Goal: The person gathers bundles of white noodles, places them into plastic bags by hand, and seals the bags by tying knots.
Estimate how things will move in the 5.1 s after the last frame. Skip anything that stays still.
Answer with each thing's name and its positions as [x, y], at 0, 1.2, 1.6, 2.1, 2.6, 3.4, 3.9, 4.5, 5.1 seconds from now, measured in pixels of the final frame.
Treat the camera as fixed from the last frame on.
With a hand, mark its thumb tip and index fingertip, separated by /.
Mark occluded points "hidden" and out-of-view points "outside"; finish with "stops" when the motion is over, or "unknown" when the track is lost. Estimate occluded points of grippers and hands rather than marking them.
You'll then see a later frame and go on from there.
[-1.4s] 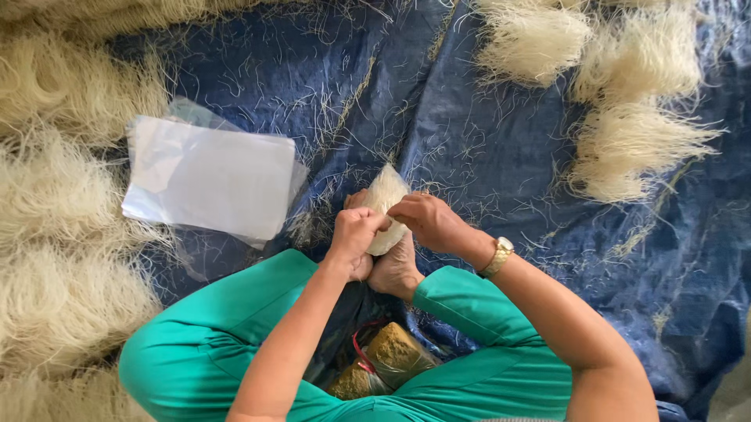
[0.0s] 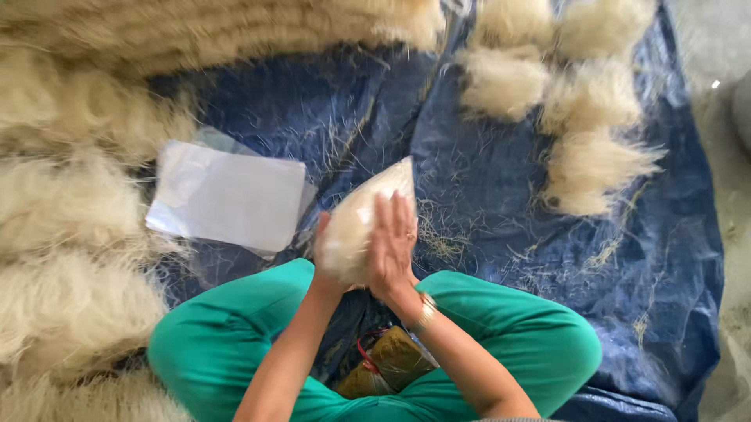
filled bag of white noodles: [364, 225] [385, 142] hidden hidden hidden hidden hidden hidden hidden
clear plastic bag: hidden hidden hidden [233, 194] [230, 191] [328, 175] [284, 218] [223, 177] [217, 195]
small yellowish stool with red tie: [385, 363] [385, 363] [385, 363] [385, 363] [385, 363] [385, 363] [385, 363] [408, 331] [429, 301]
left hand: [326, 218]/[367, 212] [267, 204]/[264, 201] [282, 207]/[264, 211] [280, 212]/[258, 211] [263, 205]/[260, 218] [335, 196]/[331, 198] [241, 220]/[221, 203] [257, 220]/[258, 218] [194, 226]/[193, 225]
right hand: [378, 240]/[379, 202] [431, 132]/[435, 147] [318, 79]/[323, 87] [286, 215]/[298, 205] [278, 190]/[305, 168] [331, 202]/[332, 198] [392, 238]/[395, 229] [270, 265]/[270, 270] [425, 256]/[425, 245]

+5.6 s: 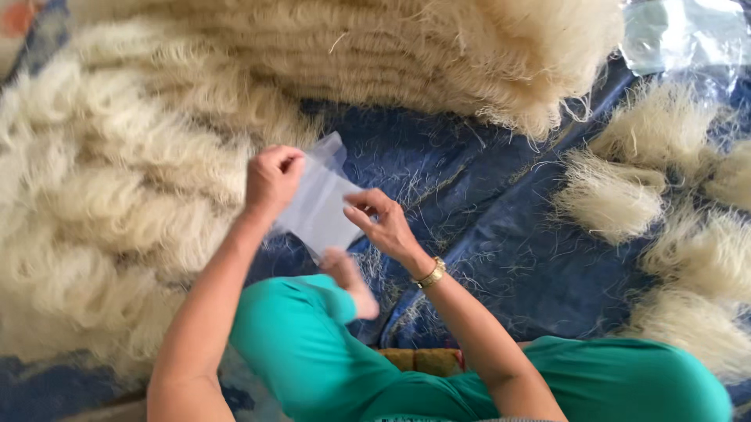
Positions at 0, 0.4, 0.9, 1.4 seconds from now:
clear plastic bag: [315, 193] [432, 141] [463, 168] [445, 176]
left hand: [304, 164]/[303, 161] [452, 192]/[452, 191] [475, 194]/[475, 194] [448, 216]/[470, 205]
right hand: [347, 215]/[346, 205] [436, 201]/[446, 188] [486, 227]/[486, 225] [477, 232]/[485, 227]

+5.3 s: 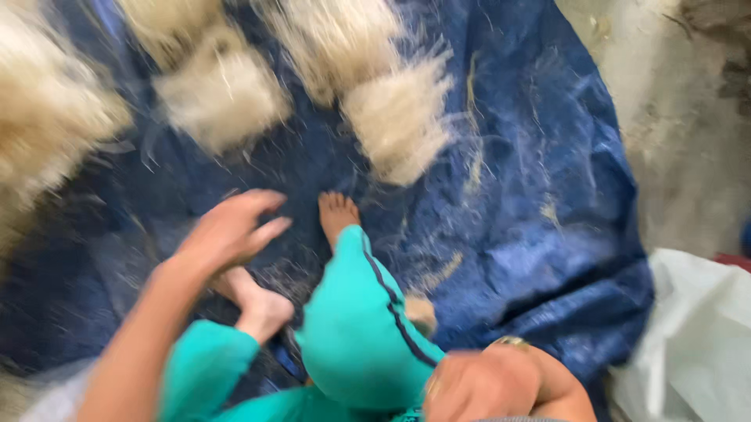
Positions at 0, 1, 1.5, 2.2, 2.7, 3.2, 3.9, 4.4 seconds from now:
bundle of white noodles: [399, 120] [414, 141] [415, 172] [169, 204] [224, 233] [236, 275] [244, 270] [244, 273]
left hand: [287, 230]/[284, 205] [416, 138]/[384, 116] [431, 181]/[392, 159] [205, 252]/[81, 222] [234, 233]/[238, 222] [225, 311]/[232, 303] [203, 274]/[200, 269] [204, 280]/[196, 257]
right hand: outside/[513, 410] [447, 144]/[441, 145] [446, 166]/[425, 173] [258, 234]/[219, 173] [264, 272]/[237, 196] [266, 306]/[216, 277] [278, 302]/[223, 281] [279, 303]/[223, 281]

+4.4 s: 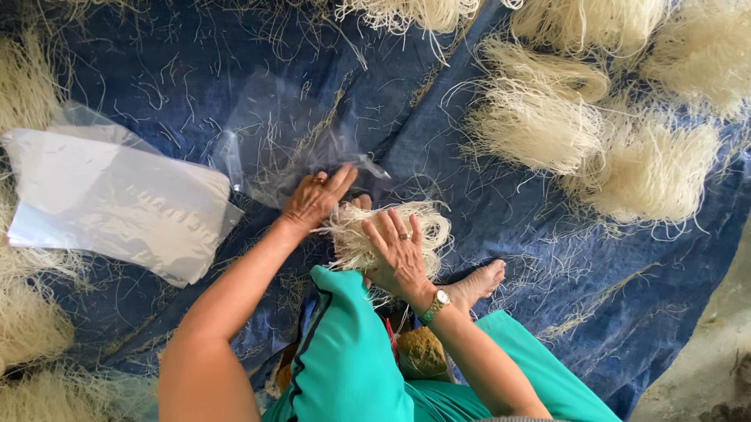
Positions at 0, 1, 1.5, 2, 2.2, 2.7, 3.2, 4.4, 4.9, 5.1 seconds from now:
clear plastic bag: [293, 143] [279, 144] [282, 145] [295, 161] [304, 162] [300, 163] [300, 155] [287, 138] [280, 138] [294, 157]
bundle of white noodles: [387, 238] [401, 206] [390, 205] [399, 204] [392, 204] [380, 199] [377, 202] [372, 202] [371, 203] [363, 195]
left hand: [331, 194]/[356, 177] [344, 179]/[365, 159] [319, 209]/[323, 209] [360, 225]/[359, 223] [384, 236]/[358, 210] [377, 229]/[357, 217] [359, 190]/[354, 191] [370, 177]/[372, 182] [368, 194]/[355, 178] [373, 209]/[378, 185]
right hand: [371, 278]/[366, 227] [359, 215]/[364, 177] [359, 213]/[365, 152] [352, 211]/[353, 182] [361, 220]/[373, 182] [382, 247]/[414, 173] [373, 252]/[403, 177] [412, 219]/[427, 173] [368, 205]/[363, 195] [373, 193]/[373, 184]

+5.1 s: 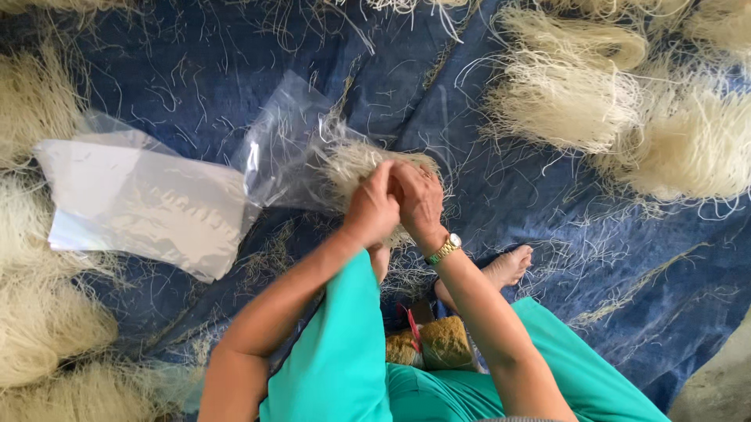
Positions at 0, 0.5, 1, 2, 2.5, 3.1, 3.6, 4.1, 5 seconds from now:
clear plastic bag: [305, 150] [299, 145] [308, 150] [331, 148] [323, 161] [315, 158] [307, 155] [305, 147] [324, 123]
bundle of white noodles: [378, 185] [378, 179] [377, 180] [369, 168] [365, 189] [367, 177] [358, 175] [366, 170] [349, 161]
left hand: [388, 199]/[392, 174] [394, 213]/[402, 186] [388, 199]/[381, 188] [379, 225]/[371, 223] [318, 206]/[317, 205] [341, 199]/[341, 204] [315, 213]/[317, 210] [368, 183]/[360, 173] [389, 195]/[400, 186]
right hand: [388, 183]/[388, 174] [391, 216]/[388, 179] [387, 221]/[403, 173] [385, 232]/[415, 199] [373, 260]/[365, 228] [358, 222]/[367, 181] [356, 217]/[365, 176] [357, 227]/[366, 186] [375, 219]/[395, 196]

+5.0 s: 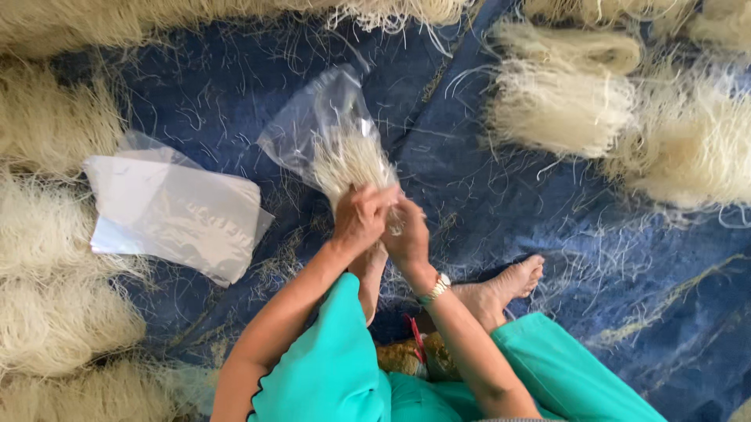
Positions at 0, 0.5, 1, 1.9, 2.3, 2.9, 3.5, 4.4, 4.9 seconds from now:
clear plastic bag: [329, 135] [342, 132] [340, 137] [341, 136] [340, 131] [334, 137] [337, 158] [369, 169] [382, 152]
bundle of white noodles: [352, 170] [356, 159] [340, 158] [355, 169] [359, 165] [353, 160] [367, 193] [369, 184] [377, 169]
left hand: [389, 202]/[401, 193] [366, 212]/[372, 205] [325, 218]/[317, 214] [352, 188]/[354, 188] [368, 189]/[372, 191] [373, 195]/[377, 198] [367, 200]/[369, 202] [370, 244]/[362, 219] [342, 201]/[342, 191]
right hand: [378, 226]/[397, 203] [376, 203]/[401, 189] [357, 207]/[384, 205] [422, 228]/[410, 222] [410, 241]/[415, 252] [378, 203]/[388, 210] [418, 197]/[410, 183] [376, 263]/[388, 248] [395, 232]/[392, 237]

